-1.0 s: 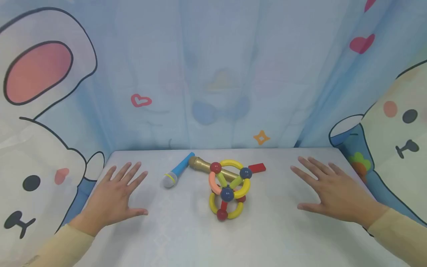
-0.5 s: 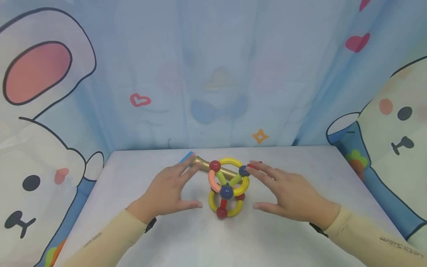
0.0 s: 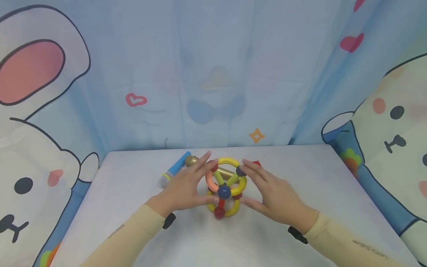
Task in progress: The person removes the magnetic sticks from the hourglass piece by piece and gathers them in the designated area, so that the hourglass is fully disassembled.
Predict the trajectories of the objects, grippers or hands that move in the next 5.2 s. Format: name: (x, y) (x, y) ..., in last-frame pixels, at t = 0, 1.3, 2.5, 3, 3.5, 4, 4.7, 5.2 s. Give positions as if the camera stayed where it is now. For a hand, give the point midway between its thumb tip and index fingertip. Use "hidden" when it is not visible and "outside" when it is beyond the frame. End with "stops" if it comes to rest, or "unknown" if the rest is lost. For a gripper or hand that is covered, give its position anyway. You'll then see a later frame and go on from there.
left hand: (230, 178) (229, 178) (232, 188) stops
right hand: (251, 183) (249, 178) (233, 192) (234, 192) (244, 189) (244, 184) (236, 193) (236, 193)

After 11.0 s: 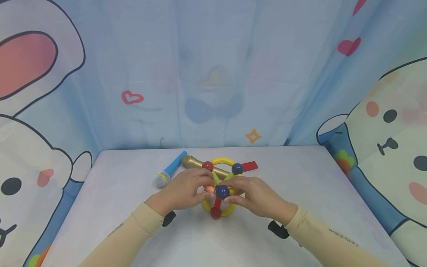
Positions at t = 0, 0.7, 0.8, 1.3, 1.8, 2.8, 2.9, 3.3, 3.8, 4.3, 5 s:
pink curved magnetic stick: (209, 188) (208, 189) (207, 190) (201, 193) (176, 214) (155, 219) (154, 219) (156, 221) (156, 221) hidden hidden
left hand: (226, 191) (225, 191) (224, 192) (218, 195) (193, 215) (173, 217) (171, 216) (176, 196) (225, 169) (225, 170) (224, 173)

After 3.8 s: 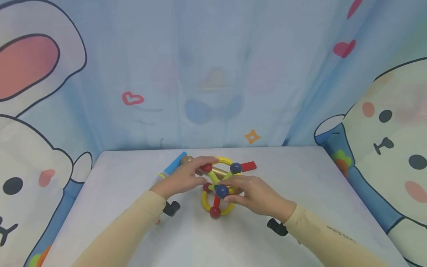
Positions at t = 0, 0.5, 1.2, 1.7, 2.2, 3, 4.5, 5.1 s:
red magnetic ball: (206, 168) (207, 168) (204, 173) (203, 180) (202, 183) (202, 186) stops
left hand: (224, 168) (225, 169) (223, 173) (222, 181) (222, 186) (224, 185) stops
right hand: (233, 193) (233, 193) (237, 192) (239, 195) (240, 195) (242, 193) (237, 181) (235, 175)

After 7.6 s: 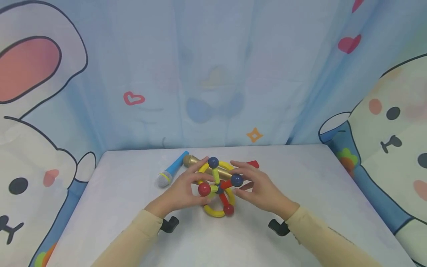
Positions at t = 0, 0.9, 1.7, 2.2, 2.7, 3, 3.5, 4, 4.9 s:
red magnetic ball: (204, 189) (204, 189) (204, 190) (209, 193) (212, 198) (212, 199) (217, 200) stops
right hand: (242, 181) (241, 175) (233, 184) (232, 183) (236, 181) (244, 175) (236, 194) (224, 200) (222, 199)

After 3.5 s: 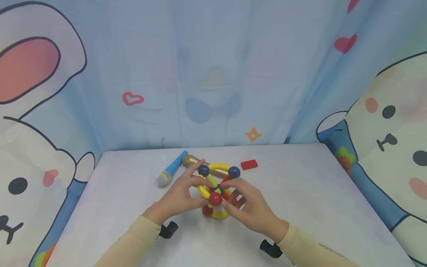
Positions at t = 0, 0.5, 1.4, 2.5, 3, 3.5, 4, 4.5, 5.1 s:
red magnetic ball: (216, 199) (216, 199) (216, 199) (217, 198) (218, 198) (219, 198) (221, 198) (223, 198) (254, 188)
right hand: (234, 193) (223, 198) (220, 197) (222, 197) (222, 197) (224, 197) (225, 197) (227, 196) (260, 187)

